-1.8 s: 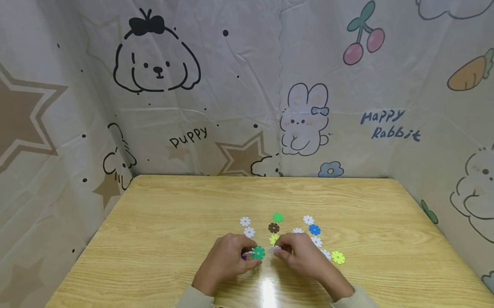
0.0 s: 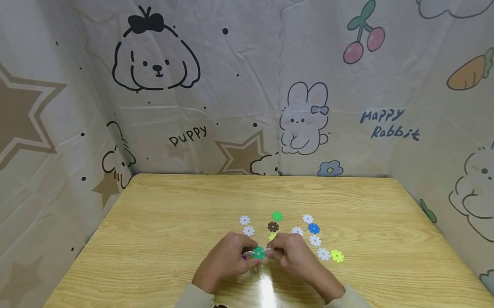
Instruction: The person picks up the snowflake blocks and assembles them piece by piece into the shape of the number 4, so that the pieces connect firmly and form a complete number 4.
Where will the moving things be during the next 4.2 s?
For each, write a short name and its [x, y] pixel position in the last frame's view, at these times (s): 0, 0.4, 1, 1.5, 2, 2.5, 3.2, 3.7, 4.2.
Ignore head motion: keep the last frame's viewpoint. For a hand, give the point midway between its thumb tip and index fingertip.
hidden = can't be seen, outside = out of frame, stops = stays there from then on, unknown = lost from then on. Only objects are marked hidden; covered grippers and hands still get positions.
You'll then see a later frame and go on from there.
green, purple and white snowflake block assembly: [255, 253] [254, 253] [255, 256] [253, 257] [249, 257] [247, 257] stops
white snowflake block: [268, 251] [267, 250] [265, 250] [263, 249] [258, 250] [254, 250] stops
left hand: [258, 258] [261, 255] [263, 250] [260, 248] [255, 248] [252, 248] stops
right hand: [265, 251] [264, 251] [263, 252] [264, 248] [272, 244] [277, 239] [277, 239] [273, 239] [277, 238]

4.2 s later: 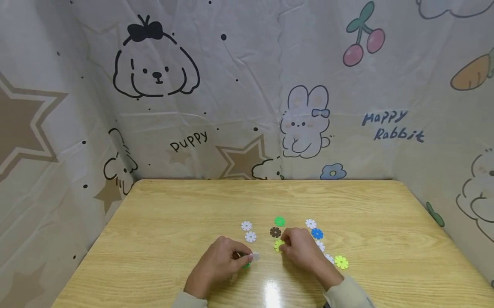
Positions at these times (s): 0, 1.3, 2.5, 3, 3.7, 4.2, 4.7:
green, purple and white snowflake block assembly: [246, 264] [247, 256] hidden hidden [245, 255] stops
yellow-green snowflake block: [279, 246] [272, 251] [269, 253] [268, 252] stops
right hand: [279, 243] [271, 249] [269, 250] [267, 248] [264, 248] [266, 248] [270, 247]

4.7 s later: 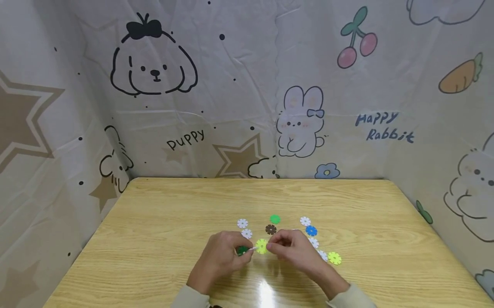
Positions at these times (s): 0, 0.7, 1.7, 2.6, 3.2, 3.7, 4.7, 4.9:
orange snowflake block: hidden [291, 252] [290, 247] [288, 247] [280, 244] [274, 244] stops
right hand: [266, 243] [282, 238] [289, 247] [287, 248] [278, 244] [273, 244] stops

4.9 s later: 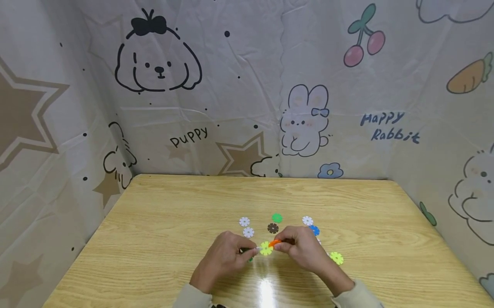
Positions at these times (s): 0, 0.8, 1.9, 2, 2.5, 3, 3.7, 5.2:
green, purple and white snowflake block assembly: [247, 255] [246, 261] [260, 251] [260, 251] [261, 251] [258, 248] [243, 244] [230, 241]
white snowflake block: [258, 250] [258, 240] [264, 235] [264, 235] [263, 234] [258, 233] [242, 230] [227, 227]
yellow-green snowflake block: [266, 248] [266, 234] [270, 228] [270, 228] [266, 227] [259, 225] [241, 223] [224, 220]
orange snowflake block: [274, 243] [272, 226] [271, 217] [271, 217] [266, 217] [259, 216] [239, 214] [221, 212]
left hand: [258, 249] [259, 241] [259, 251] [258, 255] [261, 262] [258, 259] [247, 253] [235, 249]
right hand: [272, 244] [269, 239] [269, 235] [269, 234] [266, 232] [262, 231] [259, 226] [250, 232]

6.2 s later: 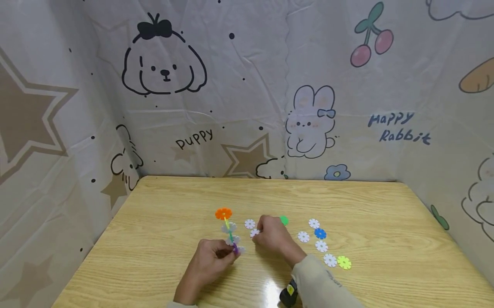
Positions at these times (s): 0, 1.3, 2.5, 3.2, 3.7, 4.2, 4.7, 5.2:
green, purple and white snowflake block assembly: [233, 242] [242, 240] [245, 242] [246, 242] [244, 243] [238, 239] [234, 239] [230, 237]
white snowflake block: [229, 228] [239, 227] [245, 230] [245, 231] [241, 232] [235, 226] [229, 224] [225, 222]
yellow-green snowflake block: [226, 222] [239, 221] [248, 226] [246, 226] [240, 227] [233, 220] [227, 218] [222, 216]
orange snowflake block: [224, 214] [237, 213] [246, 218] [245, 218] [237, 219] [230, 212] [223, 210] [219, 208]
white snowflake block: [255, 234] [262, 235] [253, 242] [253, 243] [252, 243] [245, 240] [240, 239] [237, 238]
right hand: [255, 233] [266, 237] [257, 242] [256, 242] [256, 243] [251, 240] [252, 231] [252, 226]

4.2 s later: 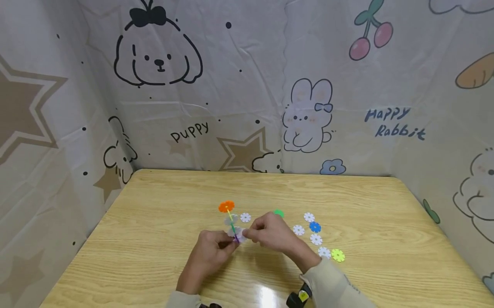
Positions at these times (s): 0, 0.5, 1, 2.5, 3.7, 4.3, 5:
white snowflake block: [231, 221] [225, 218] [221, 217] [221, 218] [224, 218] stops
yellow-green snowflake block: [229, 215] [223, 212] [218, 211] [219, 212] [222, 212] stops
orange snowflake block: [226, 206] [219, 205] [215, 203] [216, 204] [220, 204] stops
right hand: [247, 234] [248, 225] [248, 220] [244, 218] [252, 219] [249, 222] [247, 226]

